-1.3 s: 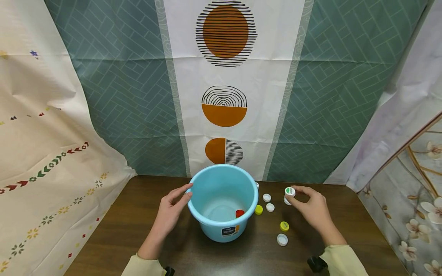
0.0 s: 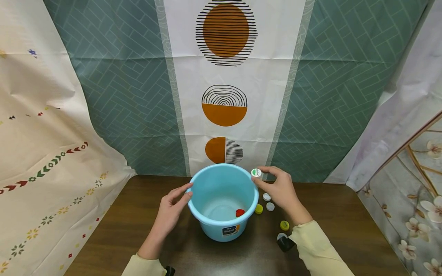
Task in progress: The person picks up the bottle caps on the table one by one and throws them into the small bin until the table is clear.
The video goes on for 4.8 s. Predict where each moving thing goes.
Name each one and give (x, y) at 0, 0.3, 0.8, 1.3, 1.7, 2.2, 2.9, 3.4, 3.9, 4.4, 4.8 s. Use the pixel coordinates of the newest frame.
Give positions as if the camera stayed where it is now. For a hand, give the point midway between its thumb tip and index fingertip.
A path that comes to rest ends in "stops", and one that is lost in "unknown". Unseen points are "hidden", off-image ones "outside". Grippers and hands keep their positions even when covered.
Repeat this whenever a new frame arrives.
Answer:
white bottle cap with green logo: (256, 173) (247, 171) (234, 171) (224, 173) (219, 174) (216, 176) hidden hidden hidden hidden hidden
right hand: (253, 174) (244, 173) (232, 172) (221, 174) (215, 176) (212, 178) (213, 177) (226, 172) (251, 166) (279, 170) (291, 178)

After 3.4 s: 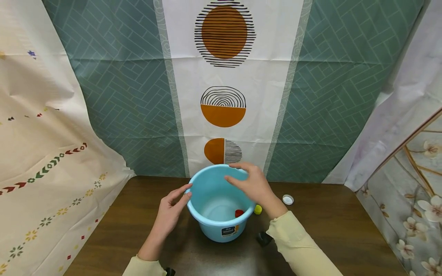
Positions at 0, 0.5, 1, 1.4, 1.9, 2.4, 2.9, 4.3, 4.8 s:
wide white bottle cap: (288, 199) (288, 199) (288, 199) (288, 199) (288, 199) (288, 199) (288, 197) (289, 191) (282, 181)
right hand: (225, 172) (250, 167) (277, 170) (290, 178) (290, 187) (286, 195) (284, 199) (286, 193) (279, 183)

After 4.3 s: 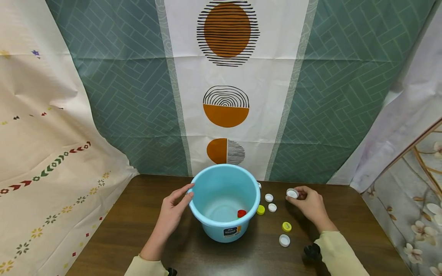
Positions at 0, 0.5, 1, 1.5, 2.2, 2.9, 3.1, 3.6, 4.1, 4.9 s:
wide white bottle cap: (292, 193) (285, 183) (276, 176) (267, 172) (252, 171) (234, 172) (231, 174) (224, 177) (222, 177) hidden
right hand: (289, 195) (282, 184) (273, 176) (263, 173) (248, 171) (230, 173) (227, 175) (220, 177) stops

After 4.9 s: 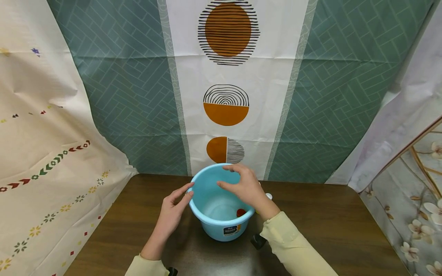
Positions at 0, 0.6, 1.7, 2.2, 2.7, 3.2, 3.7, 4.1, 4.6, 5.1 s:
right hand: (218, 176) (222, 175) (268, 178) (283, 189) (288, 204) (289, 217) (285, 222) stops

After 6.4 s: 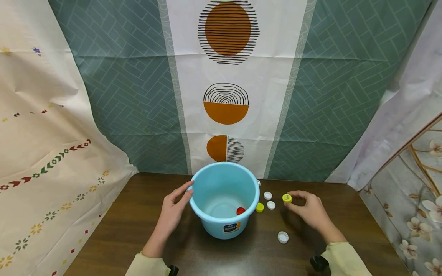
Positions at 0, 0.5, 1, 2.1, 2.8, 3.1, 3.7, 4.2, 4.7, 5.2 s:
yellow bottle cap: (287, 198) (283, 192) (276, 185) (251, 169) (232, 168) (228, 170) (224, 172) (237, 206) stops
right hand: (284, 200) (281, 193) (273, 186) (248, 171) (229, 170) (224, 173) (220, 174) (221, 174) (221, 174) (229, 172)

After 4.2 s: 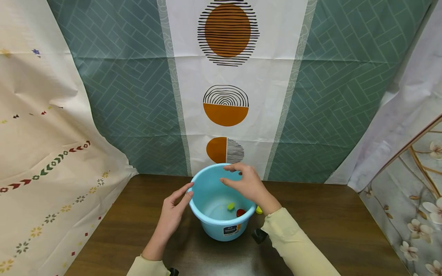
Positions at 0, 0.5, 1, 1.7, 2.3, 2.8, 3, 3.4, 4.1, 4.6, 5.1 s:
right hand: (220, 175) (221, 176) (228, 173) (259, 177) (277, 189) (284, 201) (285, 208) (282, 220) (280, 232) (280, 237) (279, 238)

